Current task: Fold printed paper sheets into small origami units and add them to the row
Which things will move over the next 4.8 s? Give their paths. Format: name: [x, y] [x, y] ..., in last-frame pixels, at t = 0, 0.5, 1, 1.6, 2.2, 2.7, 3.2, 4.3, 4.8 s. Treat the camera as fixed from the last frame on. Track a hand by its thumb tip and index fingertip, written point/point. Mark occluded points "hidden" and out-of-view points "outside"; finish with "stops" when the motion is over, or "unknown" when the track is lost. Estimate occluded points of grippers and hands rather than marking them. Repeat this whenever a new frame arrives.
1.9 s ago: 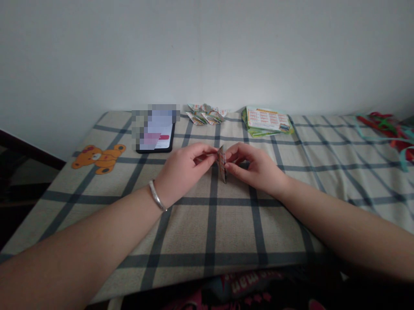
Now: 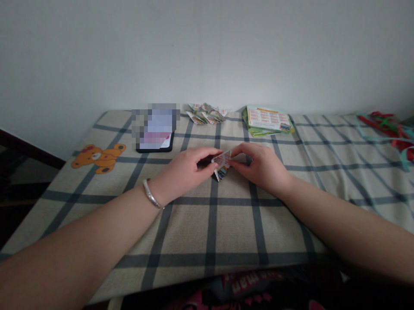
left hand: [218, 163]/[224, 153] [216, 168]/[224, 159] [214, 172]/[219, 170] [217, 166]/[216, 153] [217, 164]/[219, 157] [219, 163]/[218, 156] [213, 162]/[216, 156] [210, 167]/[215, 165] [210, 167]/[213, 167]
right hand: [230, 162]/[231, 160] [231, 165]/[228, 161] [230, 171]/[228, 171] [230, 167]/[230, 165] [228, 164]/[231, 163] [230, 163]/[229, 157] [231, 164]/[228, 161] [230, 177]/[223, 176] [230, 178]/[219, 178]

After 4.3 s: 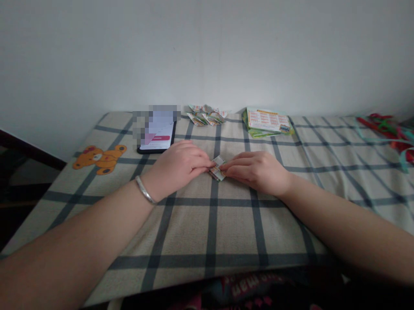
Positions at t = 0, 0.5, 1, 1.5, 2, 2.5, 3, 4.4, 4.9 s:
right hand: [230, 178]/[223, 177] [230, 178]/[219, 179] [228, 180]/[218, 179] [227, 178]/[220, 175] [230, 173]/[226, 171] [226, 176]/[216, 165] [225, 182]/[218, 176] [233, 168]/[230, 169] [230, 169]/[232, 168]

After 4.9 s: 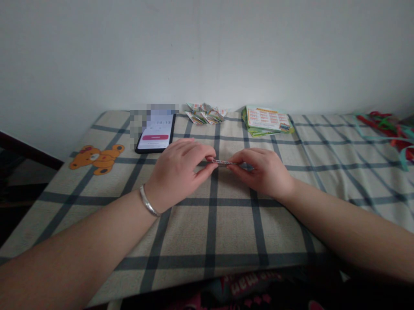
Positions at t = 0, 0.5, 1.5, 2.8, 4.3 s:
small folded printed paper: [221, 162] [221, 164] [223, 162] [223, 162] [220, 173]
left hand: [215, 163]/[214, 161] [213, 161]/[211, 165] [218, 163]/[216, 165] [213, 161]/[214, 166] [215, 175]/[213, 173]
right hand: [230, 168]/[231, 167] [230, 169]/[231, 169] [232, 167]/[233, 168] [232, 166]/[231, 167] [228, 181]/[224, 177]

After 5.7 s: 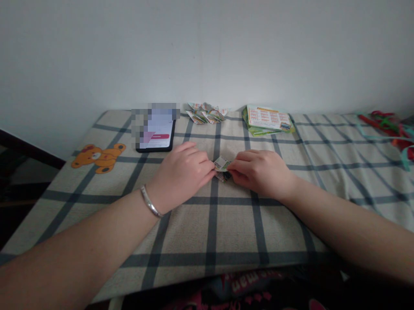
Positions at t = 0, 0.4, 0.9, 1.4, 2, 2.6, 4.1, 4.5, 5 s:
left hand: [215, 172]/[211, 171] [218, 176]/[212, 176] [217, 174]/[213, 178] [216, 173]/[212, 177] [215, 174]/[214, 176] [215, 173]/[210, 177] [216, 174]/[219, 172] [217, 174]/[217, 174] [216, 176]/[221, 173]
right hand: [232, 173]/[234, 173] [231, 179]/[229, 176] [230, 170]/[231, 172] [227, 164]/[227, 167] [237, 172]/[239, 173] [236, 170]/[240, 172] [233, 168]/[233, 167] [236, 171]/[237, 172] [236, 171]/[236, 173]

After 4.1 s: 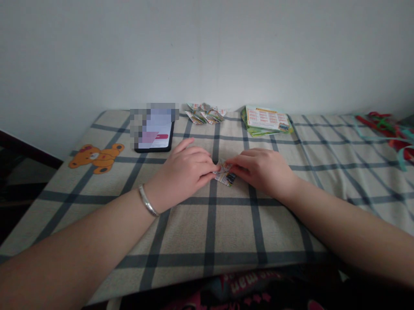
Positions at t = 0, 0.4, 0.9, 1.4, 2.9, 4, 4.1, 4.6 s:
left hand: [215, 174]/[217, 172] [216, 174]/[215, 174] [214, 176]/[220, 173] [211, 178]/[218, 178] [209, 180]/[212, 179] [209, 172]/[213, 175] [210, 171]/[212, 174] [214, 172]/[215, 166]
right hand: [232, 168]/[231, 167] [234, 171]/[236, 173] [235, 172]/[235, 173] [232, 175]/[226, 173] [240, 173]/[236, 174] [236, 172]/[237, 169] stops

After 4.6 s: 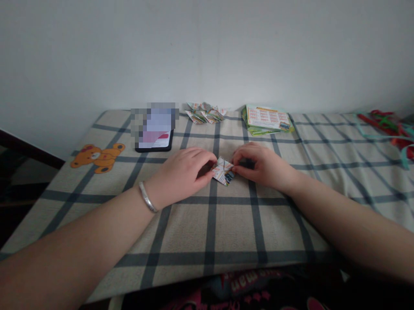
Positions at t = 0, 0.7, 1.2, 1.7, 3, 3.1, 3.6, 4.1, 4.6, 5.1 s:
left hand: [214, 171]/[214, 165] [217, 166]/[220, 160] [217, 163]/[215, 168] [215, 169]/[216, 170] [211, 167]/[213, 166] [212, 170]/[215, 168] [215, 183]/[216, 184] [220, 186]/[214, 184] [216, 182]/[216, 183] [213, 177]/[211, 183]
right hand: [234, 169]/[235, 169] [235, 164]/[236, 165] [234, 166]/[232, 165] [235, 171]/[235, 171] [233, 186]/[225, 179] [233, 187]/[225, 181] [231, 191]/[226, 186] [230, 188]/[231, 183] [236, 181]/[236, 178] [234, 179]/[236, 178]

